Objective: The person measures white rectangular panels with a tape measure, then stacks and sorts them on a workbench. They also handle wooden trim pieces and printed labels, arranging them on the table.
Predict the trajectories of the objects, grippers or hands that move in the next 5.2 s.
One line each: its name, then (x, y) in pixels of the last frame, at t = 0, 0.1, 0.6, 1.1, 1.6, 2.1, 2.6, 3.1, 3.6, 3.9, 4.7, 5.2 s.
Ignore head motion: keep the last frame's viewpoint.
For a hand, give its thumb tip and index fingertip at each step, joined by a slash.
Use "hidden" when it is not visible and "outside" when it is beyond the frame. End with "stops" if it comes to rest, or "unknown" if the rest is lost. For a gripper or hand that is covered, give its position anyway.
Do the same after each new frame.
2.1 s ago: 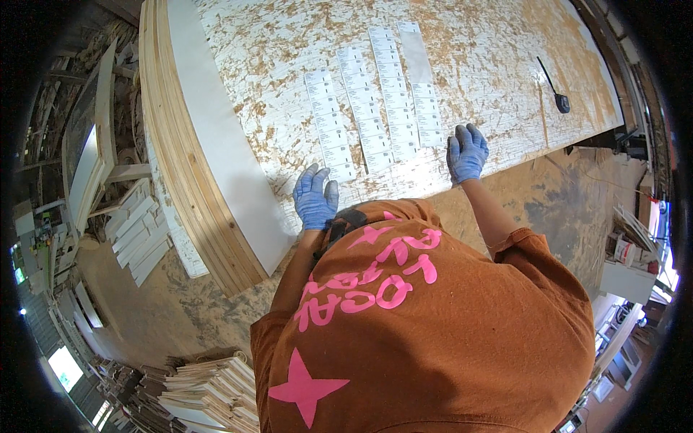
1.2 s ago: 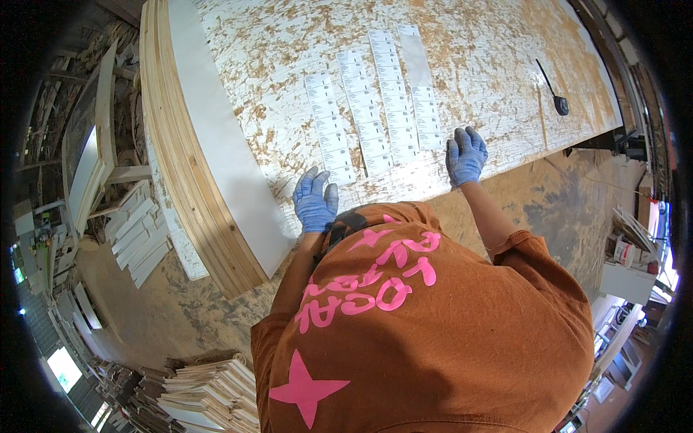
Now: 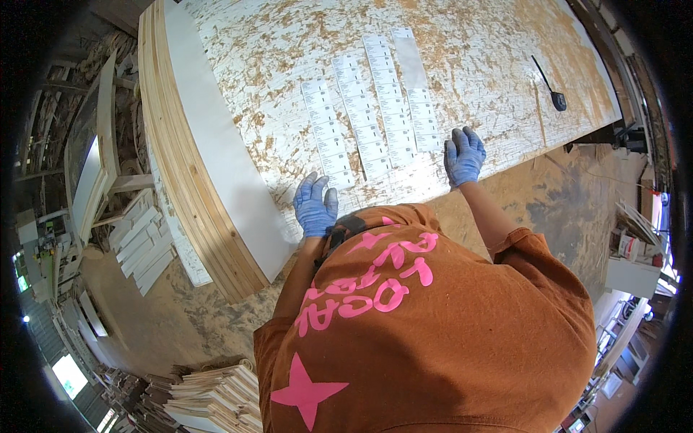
partly peeled label strip: (417, 90) (417, 90) (417, 90) (417, 90) (415, 83) (387, 16) (291, 120) (292, 129) stops
short printed label strip: (326, 132) (326, 132) (326, 132) (326, 132) (326, 132) (326, 132) (326, 132) (326, 132) (340, 124) (343, 118) (349, 120) (349, 120)
left hand: (332, 191)/(324, 179) (332, 191)/(324, 179) (332, 191)/(324, 179) (332, 191)/(325, 178) (334, 189)/(326, 177) (334, 189)/(326, 176) (334, 186)/(308, 169) (326, 188)/(302, 173) (335, 196)/(328, 184) (336, 196)/(328, 184) (327, 196)/(316, 184) (327, 196)/(319, 188)

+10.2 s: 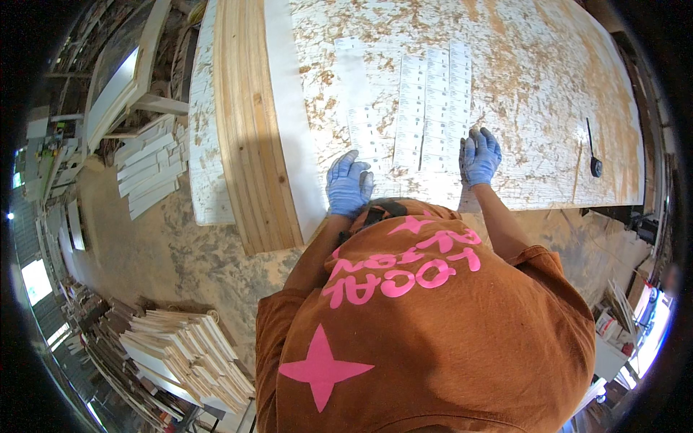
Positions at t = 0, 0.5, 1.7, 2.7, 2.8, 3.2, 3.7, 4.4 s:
stack of white wood-edged panels: (257, 119) (257, 119) (257, 119) (257, 119) (257, 119) (257, 119) (255, 71) (240, 65)
left hand: (368, 175)/(364, 167) (371, 178)/(361, 158) (411, 160)/(399, 132) (400, 196)/(394, 182) (391, 210)/(383, 199) (308, 268)/(300, 263) (253, 271)/(248, 266) (212, 249)/(212, 244)
right hand: (469, 142)/(473, 132) (466, 143)/(474, 132) (450, 150)/(456, 137) (460, 155)/(454, 142) (445, 158)/(439, 143) (332, 128)/(334, 90) (259, 57)/(281, 8) (259, 55)/(292, 8)

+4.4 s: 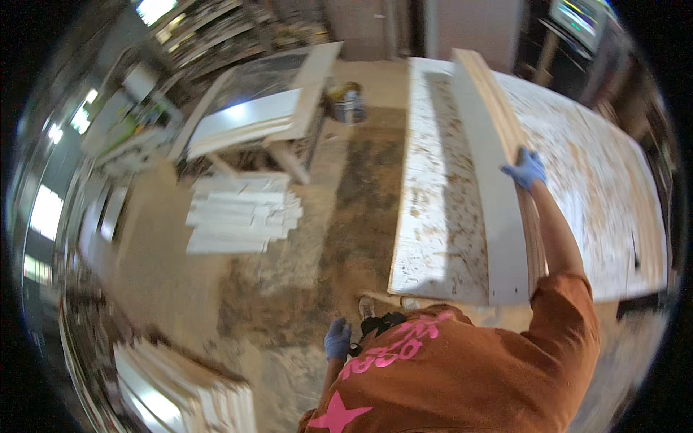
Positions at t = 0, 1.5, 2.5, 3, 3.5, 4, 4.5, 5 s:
stack of white wood-edged panels: (509, 173) (504, 154) (498, 142) (482, 147) (492, 149) (510, 179) (520, 200) (514, 201)
left hand: (348, 324)/(344, 319) (381, 126)/(385, 119) (464, 46)/(474, 64) (459, 56)/(464, 66) (466, 54)/(473, 64) (500, 107)/(515, 103) (511, 144)/(525, 132) (525, 172)/(533, 151)
right hand: (503, 170)/(523, 147) (540, 241)/(564, 248) (527, 390)/(524, 377) (512, 393)/(515, 383) (522, 374)/(526, 364) (534, 354)/(529, 347) (549, 319)/(542, 313) (555, 314)/(552, 287)

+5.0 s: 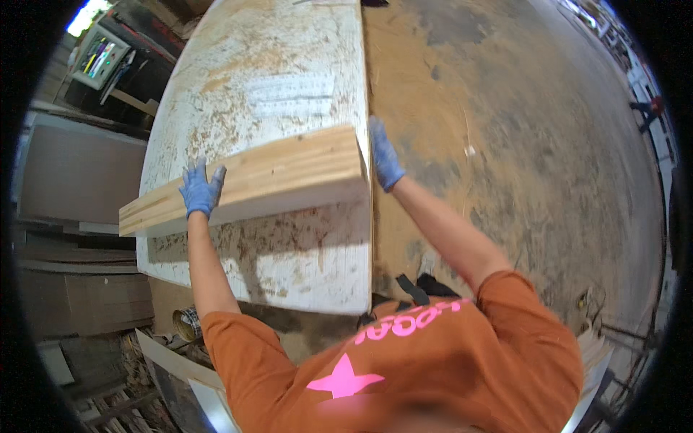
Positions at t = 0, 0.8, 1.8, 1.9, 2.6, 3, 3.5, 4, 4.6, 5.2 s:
stack of white wood-edged panels: (254, 182) (254, 193) (272, 199) (268, 197) (266, 195) stops
left hand: (222, 169)/(201, 158) (220, 183)/(202, 170) (220, 179)/(192, 181) (220, 176)/(192, 181) unknown
right hand: (377, 118)/(346, 123) (353, 136)/(347, 136) (349, 138)/(343, 137) stops

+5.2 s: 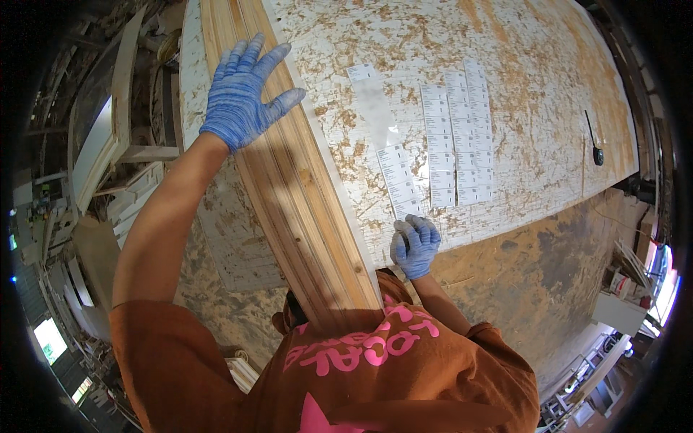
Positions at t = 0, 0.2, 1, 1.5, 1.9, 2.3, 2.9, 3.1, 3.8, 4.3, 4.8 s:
stack of white wood-edged panels: (288, 173) (288, 173) (291, 161) (297, 163) (303, 164) (302, 160) (295, 153) (288, 155) (266, 150) (245, 154) (243, 156)
right hand: (402, 232)/(401, 225) (402, 232)/(401, 225) (403, 228)/(403, 222) (402, 228)/(404, 222) (402, 226)/(409, 215) (404, 224)/(410, 215) (406, 225)/(411, 215) (421, 228)/(425, 217) (489, 190)/(493, 179) (484, 189)/(487, 177) (479, 191)/(483, 177)

